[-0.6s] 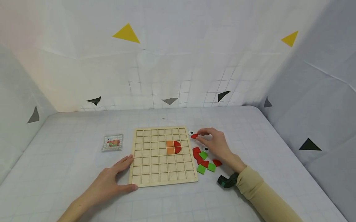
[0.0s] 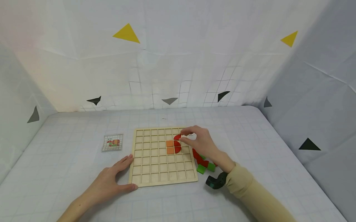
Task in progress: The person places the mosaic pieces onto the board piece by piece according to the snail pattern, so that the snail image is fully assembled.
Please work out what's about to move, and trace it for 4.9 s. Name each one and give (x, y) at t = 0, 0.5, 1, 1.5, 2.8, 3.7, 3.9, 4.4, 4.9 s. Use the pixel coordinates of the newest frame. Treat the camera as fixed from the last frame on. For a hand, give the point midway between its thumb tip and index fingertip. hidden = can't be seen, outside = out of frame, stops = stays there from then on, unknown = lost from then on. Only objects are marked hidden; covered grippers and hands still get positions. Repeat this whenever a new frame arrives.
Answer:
red quarter-circle mosaic piece: (177, 137) (163, 137) (162, 142) stops
right hand: (184, 137) (170, 136) (168, 141) (167, 143) (168, 142) (201, 143) (200, 146) stops

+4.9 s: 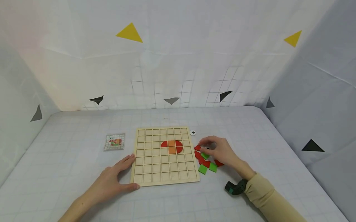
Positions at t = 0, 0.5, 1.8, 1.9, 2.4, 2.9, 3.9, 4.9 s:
red quarter-circle mosaic piece: (197, 148) (197, 148) (182, 149) (180, 149) (170, 149) (164, 150) stops
right hand: (203, 148) (202, 148) (187, 149) (185, 149) (174, 149) (169, 150) (169, 151) (171, 147)

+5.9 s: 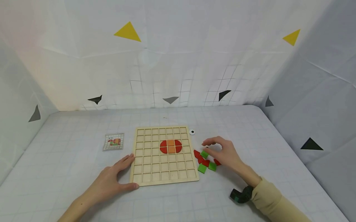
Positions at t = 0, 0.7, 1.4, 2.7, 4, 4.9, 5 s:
red quarter-circle mosaic piece: (206, 163) (206, 163) (206, 163) (209, 155) (203, 151) (182, 153) (181, 153)
green square mosaic piece: (204, 154) (204, 154) (204, 153) (202, 150) (199, 147) hidden hidden
red quarter-circle mosaic piece: (197, 154) (197, 154) (197, 154) (195, 148) (194, 144) hidden hidden
right hand: (207, 147) (206, 153) (211, 161) (211, 155) (206, 152) (185, 154) (184, 155)

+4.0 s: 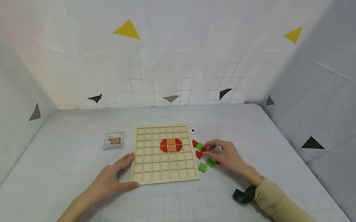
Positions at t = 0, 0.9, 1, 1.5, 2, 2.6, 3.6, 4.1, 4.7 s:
red quarter-circle mosaic piece: (204, 150) (182, 152) (182, 152) (181, 154) stops
right hand: (207, 151) (185, 153) (184, 154) (183, 156) (183, 156) (187, 155) (205, 147) stops

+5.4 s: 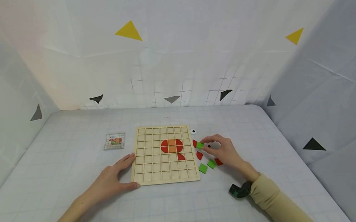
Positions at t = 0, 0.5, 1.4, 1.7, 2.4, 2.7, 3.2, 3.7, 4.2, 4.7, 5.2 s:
green square mosaic piece: (200, 145) (182, 152) (173, 158) stops
green square mosaic piece: (212, 163) (212, 163) (212, 163) (212, 163) (212, 163) (212, 163) (212, 163) (211, 163) (209, 158) stops
right hand: (205, 146) (188, 153) (178, 158) (178, 158) (179, 158) (179, 158) (195, 155) (210, 162) (214, 158) stops

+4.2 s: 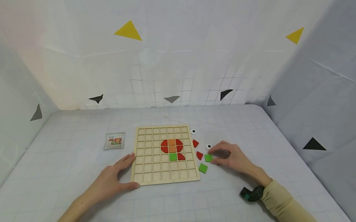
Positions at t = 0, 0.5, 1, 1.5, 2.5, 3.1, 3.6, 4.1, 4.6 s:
green square mosaic piece: (209, 158) (208, 157) (208, 156) (198, 154) (170, 156) (166, 157) stops
right hand: (214, 158) (214, 157) (215, 156) (205, 154) (176, 156) (171, 157) (171, 158) (170, 159) (179, 155)

